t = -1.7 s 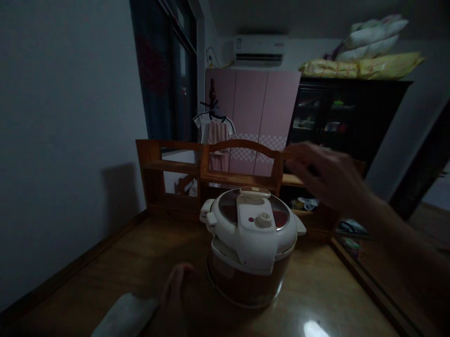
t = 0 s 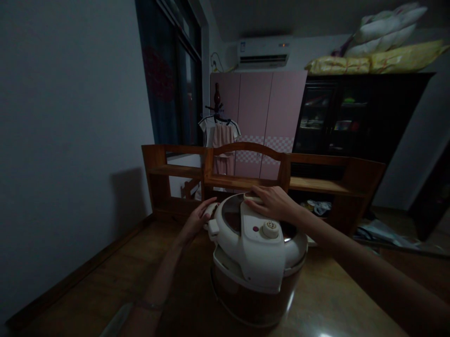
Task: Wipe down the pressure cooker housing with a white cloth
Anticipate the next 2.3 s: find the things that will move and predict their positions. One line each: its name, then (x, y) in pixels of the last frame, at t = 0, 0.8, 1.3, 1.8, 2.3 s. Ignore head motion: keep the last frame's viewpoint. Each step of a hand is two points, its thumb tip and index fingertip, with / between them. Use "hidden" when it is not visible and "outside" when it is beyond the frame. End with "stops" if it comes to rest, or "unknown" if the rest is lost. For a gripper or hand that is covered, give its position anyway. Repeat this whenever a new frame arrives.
left hand: (210, 213)/(216, 199) (211, 209)/(220, 205) (206, 209)/(210, 207) (204, 204)/(211, 201) (203, 207)/(209, 203)

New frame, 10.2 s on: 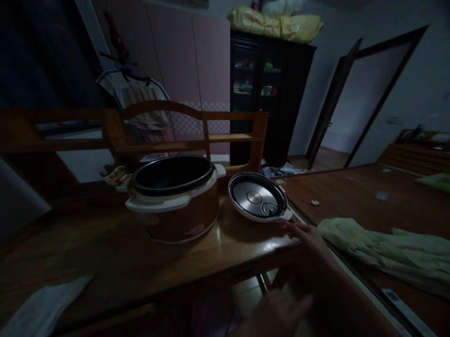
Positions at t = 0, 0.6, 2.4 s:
left hand: (298, 319)/(304, 300) (148, 297)/(151, 270) unknown
right hand: (286, 224)/(285, 233) (182, 287)/(177, 264) (233, 250)/(232, 240)

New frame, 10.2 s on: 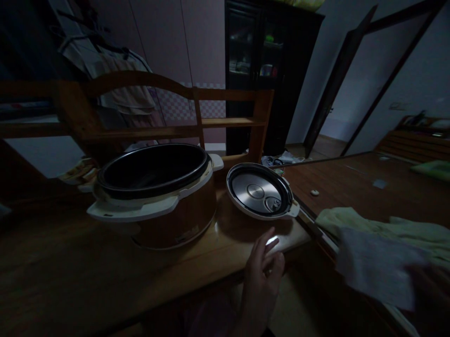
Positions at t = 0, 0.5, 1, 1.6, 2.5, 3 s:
white cloth: hidden hidden (330, 289) (280, 290) (111, 295) (100, 294)
left hand: (278, 252)/(272, 231) (281, 281)/(286, 272) (270, 287)/(268, 296) (169, 312)/(189, 289) outside/(23, 334) (108, 315)/(117, 281)

